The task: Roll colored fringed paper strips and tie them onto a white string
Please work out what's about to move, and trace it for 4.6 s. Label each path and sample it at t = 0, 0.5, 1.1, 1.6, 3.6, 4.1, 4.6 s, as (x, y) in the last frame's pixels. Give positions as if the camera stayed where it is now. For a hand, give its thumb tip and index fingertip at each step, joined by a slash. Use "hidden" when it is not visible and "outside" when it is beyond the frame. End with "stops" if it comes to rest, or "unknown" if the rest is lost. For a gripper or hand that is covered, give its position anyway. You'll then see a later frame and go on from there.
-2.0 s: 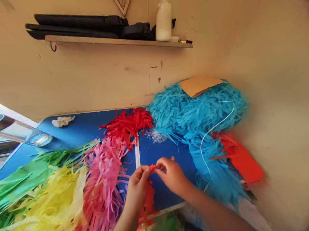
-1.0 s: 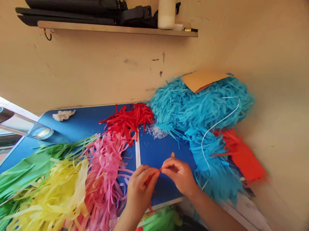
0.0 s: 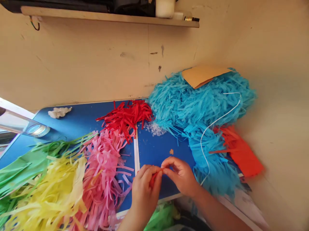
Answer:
orange fringed paper tassel: (153, 181) (153, 180) (151, 181) (152, 179) hidden hidden (162, 195)
white string: (201, 140) (201, 140) (201, 140) (201, 140) (208, 131) (206, 171) (203, 169)
right hand: (163, 168)/(162, 168) (164, 171)/(164, 173) (166, 170)/(165, 171) (170, 171)/(168, 174) (222, 111)/(219, 117) (185, 163)/(181, 167) (194, 149)/(190, 155)

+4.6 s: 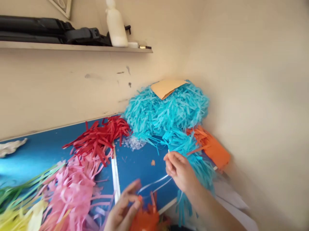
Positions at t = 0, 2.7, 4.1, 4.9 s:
white string: (162, 179) hidden (216, 166) (216, 166)
blue fringed paper strip: (188, 154) (184, 156) (172, 166) (162, 169)
left hand: (138, 198)/(138, 200) (174, 162)/(179, 161) (160, 156)/(161, 163) (153, 167)/(150, 162)
right hand: (165, 158)/(164, 165) (196, 133)/(190, 129) (173, 161)/(172, 162) (170, 168)/(171, 173)

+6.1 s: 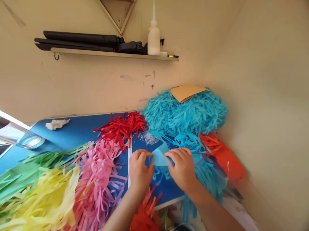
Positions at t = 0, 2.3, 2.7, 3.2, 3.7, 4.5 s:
blue fringed paper strip: (161, 156) (142, 162) (160, 168) (151, 165) (146, 171) (147, 169)
left hand: (148, 161)/(152, 157) (126, 168)/(135, 159) (147, 180)/(154, 169) (165, 181)/(164, 173) (118, 183)/(122, 182) (139, 171)/(137, 172)
right hand: (169, 156)/(163, 156) (133, 167)/(129, 160) (184, 158)/(185, 160) (164, 161)/(159, 162) (159, 175)/(154, 175) (154, 165)/(157, 170)

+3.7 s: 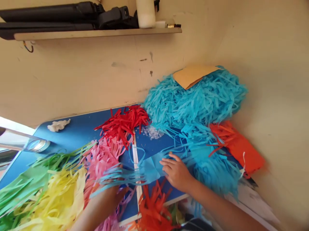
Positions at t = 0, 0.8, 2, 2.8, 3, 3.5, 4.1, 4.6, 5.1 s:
left hand: (124, 183)/(128, 181) (145, 168)/(144, 169) (146, 170)/(150, 169) (144, 170)/(149, 169) (144, 169)/(146, 170) (144, 165)/(143, 170) (144, 164)/(144, 164) (148, 167)/(149, 166) (143, 170)/(148, 169)
right hand: (166, 171)/(162, 171) (160, 161)/(164, 165) (162, 158)/(163, 156) (159, 166)/(157, 166) (161, 162)/(161, 163) (159, 158)/(163, 160) (162, 156)/(163, 156) (158, 159)/(160, 161) (163, 159)/(163, 161)

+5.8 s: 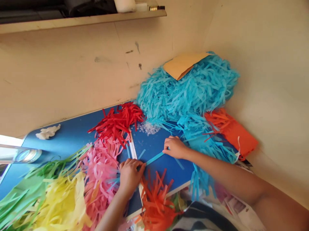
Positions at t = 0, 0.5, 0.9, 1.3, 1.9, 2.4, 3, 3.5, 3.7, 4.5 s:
blue fringed paper strip: (154, 158) (152, 158) (153, 157) (153, 156) (154, 157) (155, 159) (158, 156) (155, 158) (154, 156) (158, 191)
left hand: (144, 162)/(143, 168) (147, 164)/(153, 161) (151, 159)/(152, 160) (150, 158)/(152, 159) (148, 161)/(153, 160) (144, 164)/(146, 165) (146, 162)/(152, 158) (153, 160)/(155, 163) (153, 158)/(154, 163) (145, 174)/(149, 171)
right hand: (163, 151)/(166, 152) (159, 156)/(161, 157) (156, 153)/(158, 155) (155, 155)/(156, 154) (159, 155)/(160, 156) (164, 152)/(165, 153) (165, 151)/(167, 152) (158, 157)/(160, 160) (156, 156)/(159, 158) (146, 174)/(150, 166)

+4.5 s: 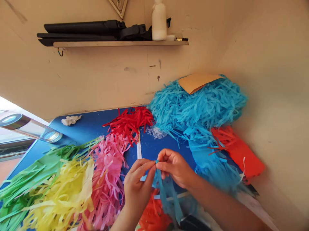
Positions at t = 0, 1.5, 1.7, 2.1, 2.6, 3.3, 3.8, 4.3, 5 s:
white string: (244, 170) (244, 170) (244, 170) (244, 170) (244, 170) (244, 170) (245, 163) (236, 172) (173, 179)
blue fringed paper strip: (163, 183) (152, 174) (154, 175) (157, 177) (158, 180) (157, 178) hidden hidden (162, 204)
left hand: (153, 166)/(157, 165) (152, 167)/(154, 169) (154, 167)/(157, 170) (155, 171)/(154, 170) (158, 171)/(159, 172) (162, 172)/(162, 173) unknown
right hand: (156, 165)/(157, 162) (155, 164)/(156, 160) (158, 165)/(159, 162) (162, 168)/(160, 163) (163, 168)/(161, 171) (166, 170)/(163, 172) (243, 162)/(244, 167) (237, 175)/(235, 181) (179, 184)/(180, 190)

